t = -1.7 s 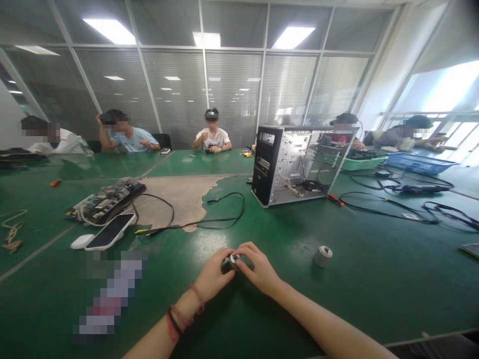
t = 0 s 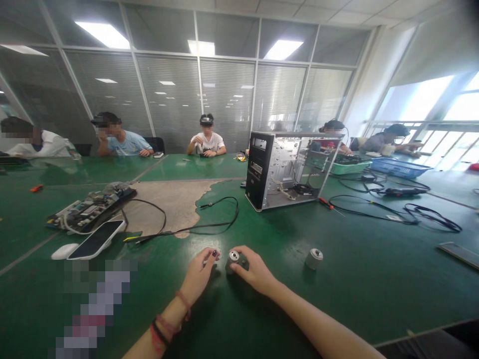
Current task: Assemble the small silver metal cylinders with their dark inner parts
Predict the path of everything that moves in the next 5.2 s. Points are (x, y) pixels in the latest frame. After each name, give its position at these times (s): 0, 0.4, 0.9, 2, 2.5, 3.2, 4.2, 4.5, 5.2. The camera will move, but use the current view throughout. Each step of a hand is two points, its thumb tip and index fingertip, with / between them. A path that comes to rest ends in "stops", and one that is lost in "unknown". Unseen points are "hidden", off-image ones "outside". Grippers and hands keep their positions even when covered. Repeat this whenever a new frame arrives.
small silver metal cylinder: (233, 260) (283, 229) (286, 233) stops
small silver metal cylinder: (314, 258) (314, 258) (314, 258) hidden hidden (313, 256) (242, 262) (242, 262) (233, 267)
small dark inner part: hidden (243, 262) (243, 262) (287, 225) (286, 227) hidden hidden hidden hidden
right hand: (234, 266)/(232, 253) (280, 228)/(282, 223) (279, 232)/(288, 220) (290, 226)/(289, 227) (290, 227)/(289, 225) (308, 259)/(314, 244) (242, 250)/(237, 258) (241, 250)/(238, 259) (235, 258)/(238, 255)

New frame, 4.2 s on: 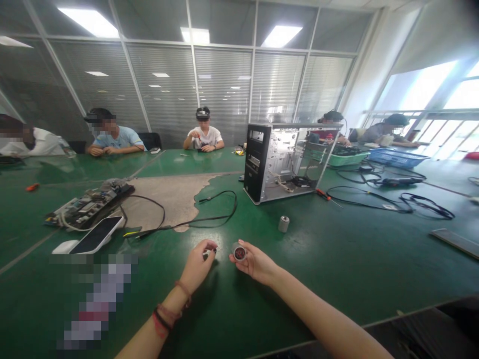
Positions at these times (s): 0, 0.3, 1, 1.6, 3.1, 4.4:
small silver metal cylinder: (239, 252) (239, 253) (231, 258) (231, 254) (222, 257) (225, 264)
small dark inner part: hidden hidden hidden (232, 248) (224, 256) (288, 233)
thin metal tool: (207, 253) (208, 254) (208, 254) (217, 259) (213, 261) hidden
left hand: (216, 251)/(219, 249) (215, 252)/(219, 249) (216, 252)/(219, 251) (231, 272)/(229, 253) (223, 265)/(226, 254) (205, 239)/(211, 242)
right hand: (239, 241)/(235, 249) (239, 241)/(236, 250) (232, 249)/(236, 246) (227, 260)/(232, 247) (234, 262)/(229, 248) (291, 236)/(290, 236)

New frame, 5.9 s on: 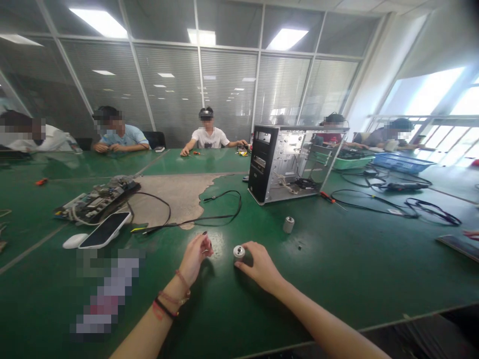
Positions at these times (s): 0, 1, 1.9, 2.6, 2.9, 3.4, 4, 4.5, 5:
small silver metal cylinder: (289, 224) (289, 224) (289, 224) (289, 224) (289, 224) (289, 224) (288, 225) (272, 225) (233, 249)
small silver metal cylinder: (239, 255) (318, 245) stops
small dark inner part: (299, 246) (299, 246) (320, 237) (321, 238) (320, 239) hidden hidden hidden hidden
left hand: (209, 235)/(208, 242) (214, 241)/(212, 247) (214, 242)/(212, 243) (213, 241)/(211, 243) (212, 241)/(210, 242) (211, 241)/(208, 243) (211, 241)/(208, 241) (211, 240)/(208, 241) (215, 244)/(213, 243)
right hand: (239, 262)/(241, 250) (309, 244)/(315, 232) (326, 240)/(324, 236) (325, 242)/(323, 237) (323, 241)/(322, 237) (294, 222)/(296, 208) (284, 228)/(290, 216) (270, 231)/(275, 217) (236, 245)/(236, 238)

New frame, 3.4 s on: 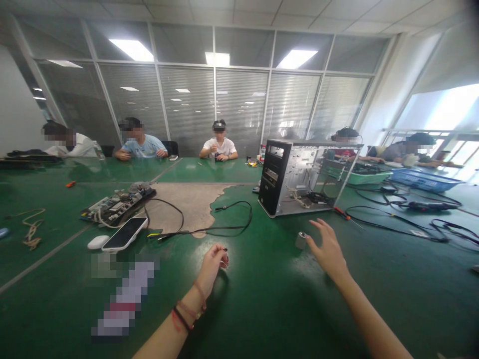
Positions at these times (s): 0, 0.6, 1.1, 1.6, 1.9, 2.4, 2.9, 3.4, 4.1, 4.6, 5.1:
small silver metal cylinder: (302, 240) (302, 240) (287, 239) (248, 261) (252, 267) (253, 265) (252, 266) (253, 263) (250, 268) (250, 267) (247, 265)
left hand: (227, 251)/(224, 253) (227, 250)/(224, 250) (227, 250)/(224, 250) (230, 254)/(228, 253) (241, 263)/(240, 256) (250, 268)/(253, 258) (250, 269)/(251, 258) (248, 263)/(250, 255) (252, 272)/(251, 264) (253, 275)/(250, 259) (246, 271)/(249, 260)
right hand: (311, 237)/(312, 223) (299, 243)/(304, 231) (285, 246)/(290, 231) (252, 257)/(251, 250) (254, 257)/(247, 264) (255, 257)/(247, 262) (255, 255)/(247, 263) (257, 255)/(254, 256) (255, 262)/(251, 255) (258, 262)/(254, 247) (256, 264)/(252, 251)

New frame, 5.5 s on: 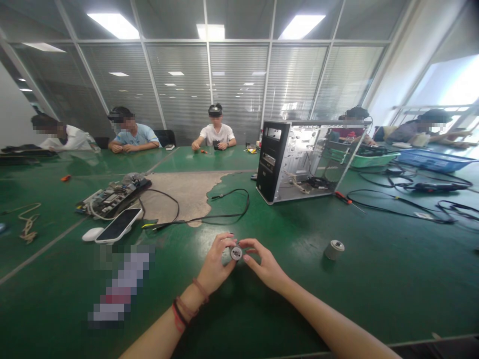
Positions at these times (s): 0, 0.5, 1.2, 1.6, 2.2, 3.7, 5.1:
small silver metal cylinder: (236, 253) (237, 256) (232, 261) (230, 261) (236, 262) (296, 219) (301, 227)
small dark inner part: (237, 253) (238, 256) (236, 256) (235, 256) hidden (252, 260) (262, 239)
left hand: (235, 258)/(239, 248) (237, 261)/(239, 251) (236, 270)/(238, 257) (238, 267)/(236, 256) (228, 248)/(231, 249) (226, 240)/(229, 248) (225, 239)/(226, 245)
right hand: (245, 257)/(240, 245) (246, 255)/(241, 245) (239, 258)/(235, 256) (238, 255)/(236, 254) (254, 262)/(250, 263) (291, 221)/(293, 214) (266, 240)/(264, 241)

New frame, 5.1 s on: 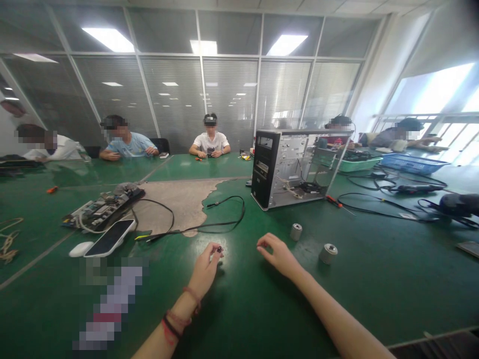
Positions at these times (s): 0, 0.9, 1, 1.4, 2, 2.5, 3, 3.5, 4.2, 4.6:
small silver metal cylinder: (328, 253) (328, 253) (328, 253) (329, 255) (331, 256) (290, 241) (237, 265) (236, 269) (234, 264) (234, 266)
small dark inner part: (258, 246) (296, 226) (296, 227) (296, 228) hidden hidden hidden hidden hidden hidden
thin metal tool: (213, 255) (213, 257) (212, 258) (212, 258) (213, 257) (214, 260) (218, 263) (222, 260) (225, 261) hidden
left hand: (221, 248)/(223, 255) (221, 250)/(223, 256) (220, 251)/(223, 256) (220, 253)/(222, 258) (221, 251)/(223, 257) (222, 257)/(224, 257) (225, 265)/(229, 258) (229, 263)/(230, 258) (241, 276)/(237, 258) (235, 267)/(237, 258)
right hand: (262, 248)/(261, 248) (298, 226)/(298, 227) (298, 227)/(298, 228) (301, 228)/(305, 224) (325, 256)/(325, 244) (289, 246)/(285, 231) (242, 269)/(240, 248) (240, 265)/(242, 255) (237, 272)/(235, 256) (242, 260)/(234, 251)

